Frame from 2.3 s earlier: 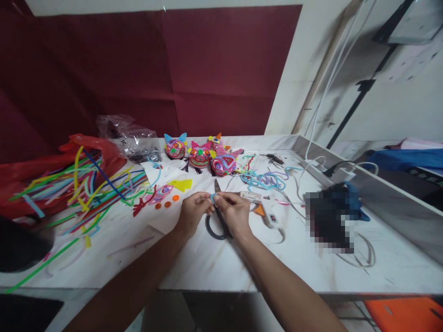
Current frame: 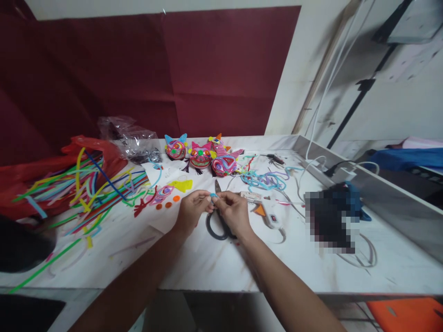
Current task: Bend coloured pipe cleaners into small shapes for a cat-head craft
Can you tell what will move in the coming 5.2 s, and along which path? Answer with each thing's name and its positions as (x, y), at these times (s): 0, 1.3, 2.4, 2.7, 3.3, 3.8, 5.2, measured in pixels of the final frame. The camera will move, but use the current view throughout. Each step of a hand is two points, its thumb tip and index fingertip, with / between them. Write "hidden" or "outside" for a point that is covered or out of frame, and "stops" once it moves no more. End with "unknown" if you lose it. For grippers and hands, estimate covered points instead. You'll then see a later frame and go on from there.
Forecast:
light blue pipe cleaner coil: (213, 196) (212, 199) (213, 203) (213, 205) (169, 190) (148, 218) (148, 218)
left hand: (214, 197)/(211, 196) (210, 196)/(208, 201) (212, 200)/(210, 207) (214, 202)/(209, 210) (167, 191)/(166, 192) (140, 219)/(143, 214) (129, 216)/(131, 218)
right hand: (214, 197)/(213, 199) (212, 198)/(214, 200) (212, 199)/(214, 204) (211, 202)/(213, 205) (216, 194)/(217, 197) (215, 197)/(217, 200) (212, 205)/(214, 209)

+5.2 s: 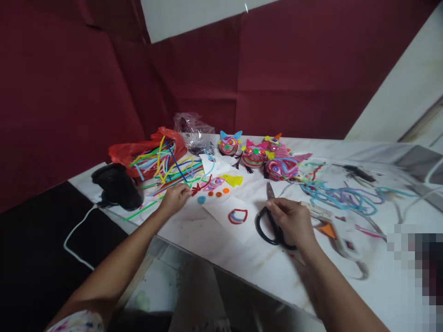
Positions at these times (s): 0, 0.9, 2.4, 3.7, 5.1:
tangle of light blue cord: (339, 197) (339, 197) (339, 197) (333, 167) (325, 168)
right hand: (268, 202)/(267, 207) (266, 207)/(261, 210) (357, 181)/(349, 185) (392, 192)/(378, 177) (385, 165)/(394, 172)

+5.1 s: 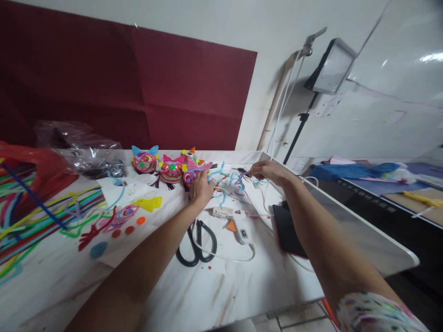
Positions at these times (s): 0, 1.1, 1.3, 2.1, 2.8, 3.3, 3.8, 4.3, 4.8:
lavender pipe cleaner: hidden (246, 180) (243, 184) (189, 214) (175, 253) stops
tangle of light blue cord: (224, 180) (226, 192) (215, 196) stops
left hand: (212, 180)/(215, 174) (219, 203)/(225, 196) (211, 192)/(216, 194) (185, 210)/(188, 216) (186, 223)/(188, 225) (181, 219)/(185, 221) (181, 218)/(185, 220) (182, 216)/(185, 216) (183, 220)/(186, 225)
right hand: (250, 173)/(254, 177) (262, 181)/(262, 183) (256, 187)/(256, 189) (191, 219)/(194, 227) (189, 224)/(189, 226) (182, 223)/(187, 220) (186, 219)/(192, 223) (184, 212)/(187, 217) (189, 220)/(186, 222)

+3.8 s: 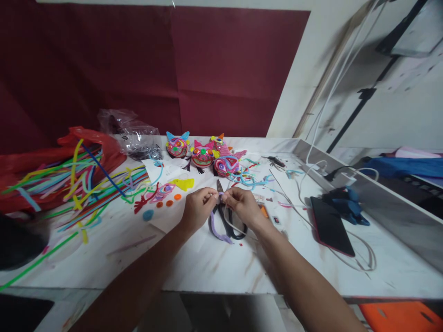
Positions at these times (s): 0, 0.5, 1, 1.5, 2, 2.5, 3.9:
lavender pipe cleaner: (213, 224) (213, 222) (212, 225) (210, 217) (211, 219) (208, 218) (217, 195)
right hand: (221, 196)/(225, 201) (220, 189)/(222, 194) (222, 198)/(219, 199) (225, 202)/(223, 206) (218, 194)/(221, 194) (217, 196)/(216, 192) (215, 197)/(216, 192)

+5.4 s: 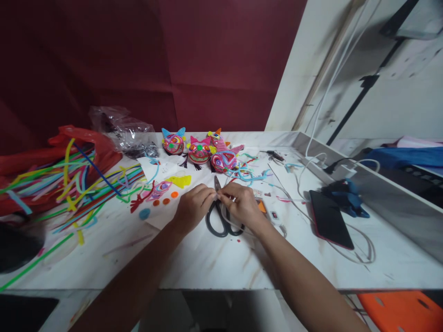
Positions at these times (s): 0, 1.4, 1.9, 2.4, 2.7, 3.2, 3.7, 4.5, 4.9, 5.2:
right hand: (220, 195)/(215, 199) (217, 193)/(215, 195) (213, 195)/(210, 194) (216, 193)/(213, 194) (215, 195)/(212, 199) (213, 191)/(211, 194) (214, 195)/(209, 193) (211, 193)/(212, 194) (217, 195)/(212, 198) (216, 193)/(213, 196)

